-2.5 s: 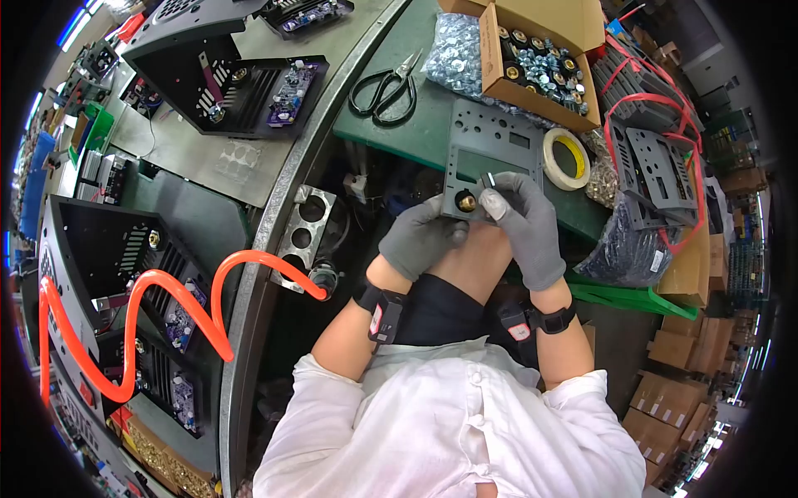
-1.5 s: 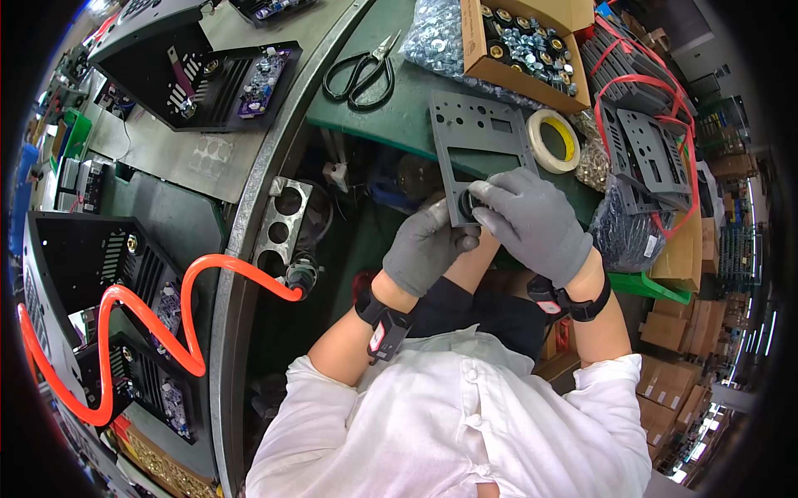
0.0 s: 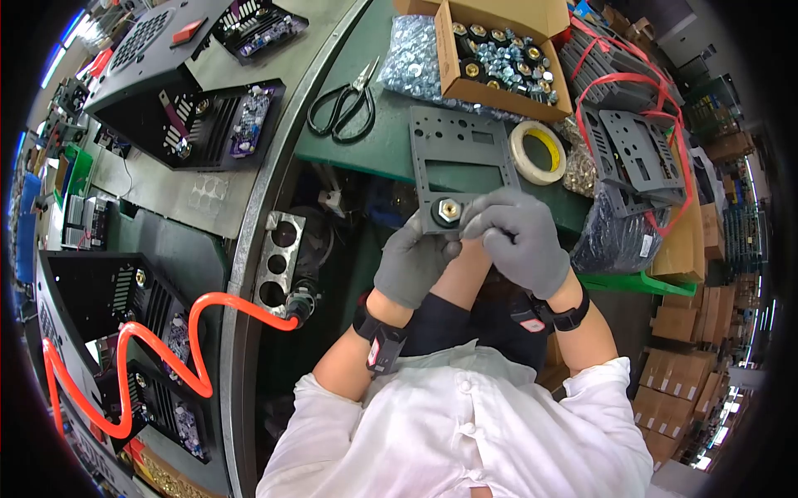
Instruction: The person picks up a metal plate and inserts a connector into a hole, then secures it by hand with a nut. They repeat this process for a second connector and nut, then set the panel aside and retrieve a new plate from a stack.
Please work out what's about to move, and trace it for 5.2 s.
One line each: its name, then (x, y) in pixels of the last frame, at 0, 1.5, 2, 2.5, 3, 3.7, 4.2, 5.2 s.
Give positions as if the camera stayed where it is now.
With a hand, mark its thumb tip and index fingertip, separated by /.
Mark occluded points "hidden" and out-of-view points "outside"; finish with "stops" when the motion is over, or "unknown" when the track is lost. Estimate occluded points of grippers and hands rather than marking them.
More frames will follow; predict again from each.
gray perforated metal plate: (464, 167) (472, 168) (472, 168) (472, 168) (472, 168) (472, 168) (469, 169) (475, 185)
silver hex nut with black collar: (449, 210) hidden hidden hidden hidden (445, 213) (433, 205) (440, 221)
black and brass connector: hidden (509, 212) (511, 203) (517, 200) (515, 199) (498, 251) (492, 218) (504, 229)
silver hex nut with black collar: hidden hidden (517, 202) (523, 198) (520, 197) (511, 252) (496, 242) (506, 258)
left hand: (418, 212)/(443, 199) (509, 238)/(499, 205) (483, 204)/(511, 202) (484, 190)/(517, 194) (480, 193)/(513, 193) (476, 247)/(500, 246) (469, 233)/(487, 220) (483, 250)/(503, 231)
right hand: (498, 219)/(479, 209) (531, 193)/(515, 197) (537, 188)/(553, 154) (535, 193)/(552, 151) (541, 200)/(557, 176) (511, 271)/(521, 244) (498, 260)/(510, 240) (500, 277)/(518, 258)

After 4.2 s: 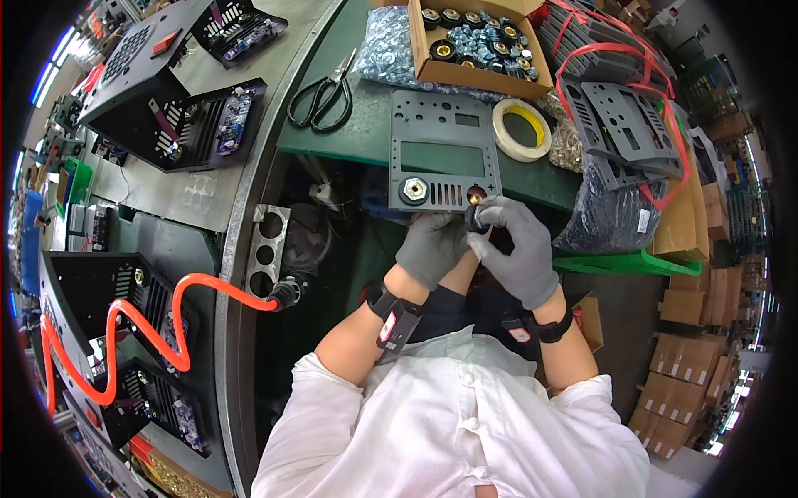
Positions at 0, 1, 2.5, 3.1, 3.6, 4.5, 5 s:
gray perforated metal plate: (444, 148) (447, 161) (420, 177) (432, 177) (421, 184) (429, 189) (467, 177)
black and brass connector: (414, 190) (418, 204) (448, 288) (465, 310) (464, 317) (467, 321) (475, 316)
silver hex nut with black collar: (414, 188) (418, 202) (452, 292) (471, 313) (469, 320) (471, 324) (478, 318)
black and brass connector: (475, 198) (485, 206) (515, 222) (525, 224) (524, 228) (528, 231) (536, 228)
silver hex nut with black collar: (476, 219) (487, 235) (520, 224) (539, 228) stops
left hand: (452, 214)/(471, 200) (465, 229)/(485, 208) (510, 273)/(513, 256) (517, 271)/(529, 245) (516, 270)/(526, 242) (523, 273)/(531, 236) (510, 272)/(512, 245)
right hand: (481, 238)/(491, 216) (483, 256)/(499, 235) (534, 212)/(543, 195) (525, 246)/(551, 211) (528, 250)/(552, 215) (538, 260)/(555, 218) (573, 278)/(579, 236)

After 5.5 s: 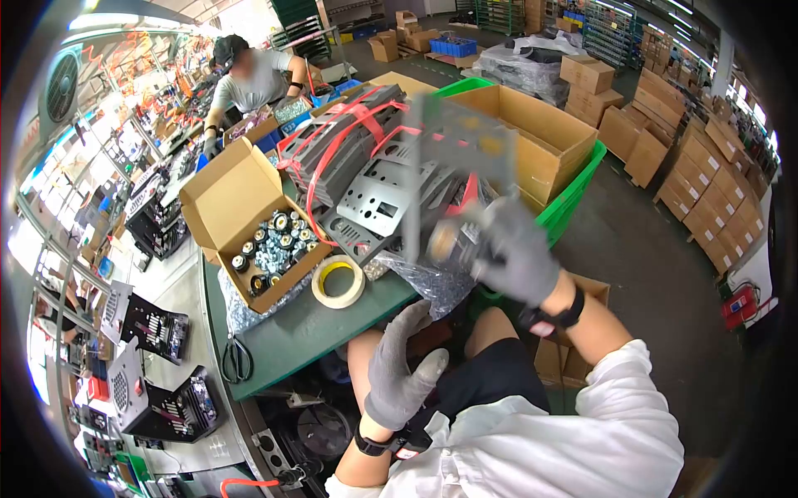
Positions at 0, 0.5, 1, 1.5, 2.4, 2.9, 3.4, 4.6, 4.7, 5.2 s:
gray perforated metal plate: (380, 199) (380, 199) (384, 197) (303, 351) (278, 357) (300, 344) stops
black and brass connector: hidden hidden hidden (229, 303) (262, 277) (252, 294) (285, 338) (287, 320) stops
left hand: (443, 355)/(420, 318) (439, 347)/(425, 318) (387, 363)/(374, 340) (290, 380)/(285, 365) (284, 398)/(268, 389) (329, 381)/(286, 377) (291, 385)/(255, 377) (258, 387)/(271, 372) stops
right hand: (474, 257)/(471, 204) (467, 122)/(467, 110) (381, 205)/(379, 178) (297, 334)/(300, 339) (266, 279)/(253, 268) (256, 309)/(238, 301) (289, 347)/(262, 340) (271, 368)/(248, 338) (277, 360)/(253, 330) (274, 367)/(254, 341)

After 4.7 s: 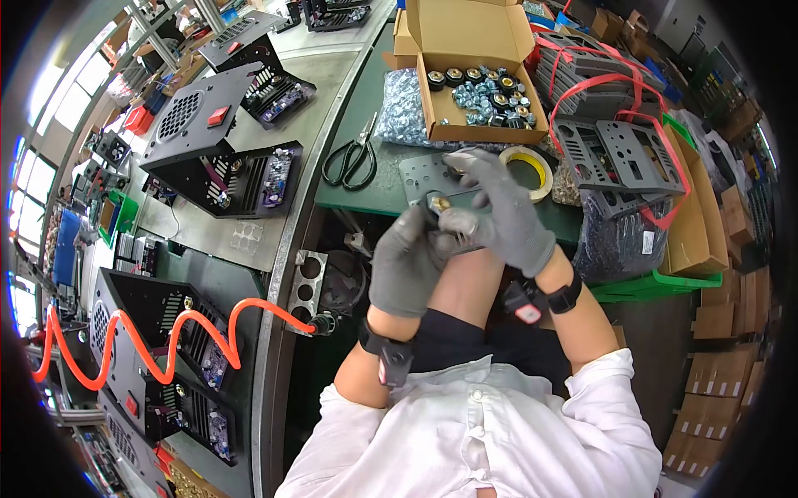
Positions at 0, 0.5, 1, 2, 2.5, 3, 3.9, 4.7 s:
black and brass connector: (435, 205) (434, 209) (422, 213) (414, 248) (410, 248) (423, 245) (446, 241) (456, 246)
silver hex nut with black collar: (439, 203) (437, 206) (424, 210) (419, 244) (413, 243) (452, 220) (446, 240) (454, 244)
left hand: (401, 213)/(430, 207) (399, 211)/(427, 201) (389, 221)/(418, 209) (391, 251)/(412, 245) (389, 251)/(412, 243) (411, 249)/(429, 242) (424, 252)/(452, 239) (443, 260)/(459, 244)
right hand: (461, 202)/(465, 153) (452, 208)/(456, 164) (455, 207)/(459, 180) (423, 253)/(429, 232) (418, 265)/(421, 241) (453, 231)/(457, 219) (454, 252)/(453, 235) (462, 232)/(468, 231)

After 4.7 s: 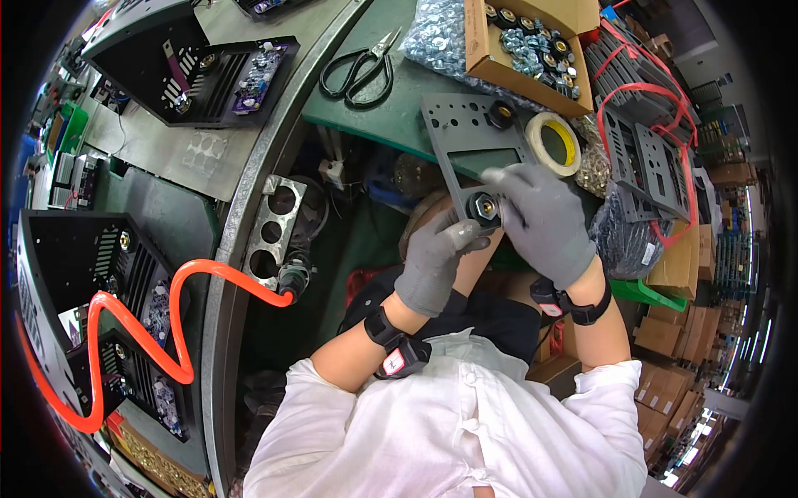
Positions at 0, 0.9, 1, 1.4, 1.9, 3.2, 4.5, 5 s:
gray perforated metal plate: (484, 156) (487, 166) (489, 166) (488, 170) (492, 176) (489, 173) (466, 145) (466, 145)
black and brass connector: (484, 208) (489, 215) (486, 222) (499, 234) (510, 235) (507, 232) (461, 199) (461, 199)
silver hex nut with black collar: (486, 207) (491, 214) (488, 221) (497, 232) (501, 231) (497, 227) (461, 198) (461, 198)
black and brass connector: (503, 115) (506, 123) (506, 124) (503, 125) (505, 126) (503, 123) (481, 147) (528, 211)
left hand: (471, 224)/(481, 205) (480, 244)/(490, 227) (483, 248)/(491, 231) (488, 258)/(494, 230) (498, 264)/(500, 237) (499, 260)/(499, 235) (434, 199)/(432, 163) (528, 246)/(544, 219)
right hand: (501, 195)/(506, 195) (483, 217)/(503, 209) (485, 215)/(506, 210) (496, 243)/(500, 221) (497, 239)/(501, 211) (525, 231)/(526, 201) (492, 162)/(493, 110) (578, 229)/(576, 162)

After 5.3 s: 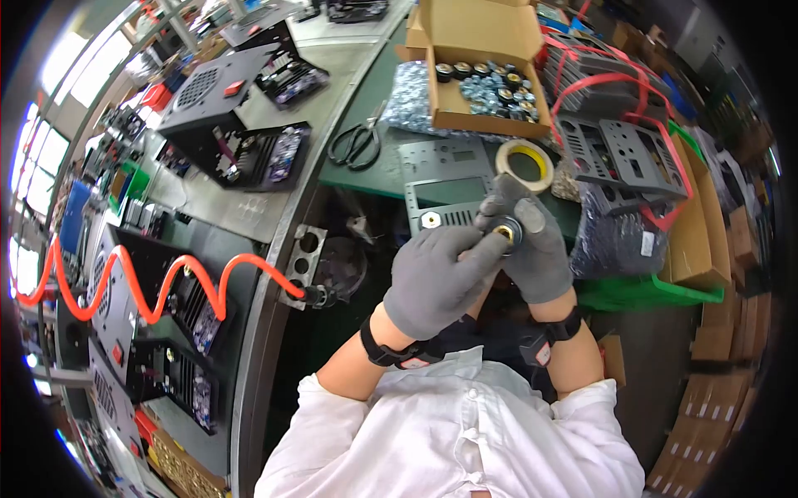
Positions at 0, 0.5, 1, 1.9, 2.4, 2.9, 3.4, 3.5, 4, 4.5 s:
gray perforated metal plate: (449, 187) (449, 187) (449, 187) (449, 187) (449, 187) (449, 187) (443, 193) (437, 194) (434, 197) (427, 198)
black and brass connector: (431, 222) (431, 222) (431, 222) (431, 222) (431, 222) (431, 222) (422, 230) (422, 232) (418, 237) (418, 253)
silver hex nut with black collar: (431, 220) (431, 220) (431, 220) (431, 220) (431, 220) (431, 220) (422, 228) (423, 231) (418, 237) (420, 253)
black and brass connector: (505, 234) hidden hidden hidden (473, 201) (479, 251) (480, 230) (479, 227) (476, 232) (481, 237)
silver hex nut with black collar: (507, 233) hidden hidden hidden (480, 200) (507, 212) (474, 244) (479, 242) (477, 225) (477, 232)
left hand: (494, 262)/(499, 236) (468, 250)/(455, 234) (462, 226)/(441, 218) (376, 188)/(397, 187) (444, 200)/(474, 195) (462, 245)/(480, 239) (471, 250)/(483, 238) (465, 248)/(480, 234) (463, 252)/(483, 250) (469, 266)/(481, 255)
right hand: (526, 207)/(498, 181) (480, 199)/(471, 178) (476, 186)/(467, 152) (433, 176)/(424, 153) (494, 210)/(490, 195) (504, 231)/(511, 210) (470, 263)/(483, 243) (473, 263)/(485, 243) (483, 241)/(490, 222) (484, 249)/(486, 230)

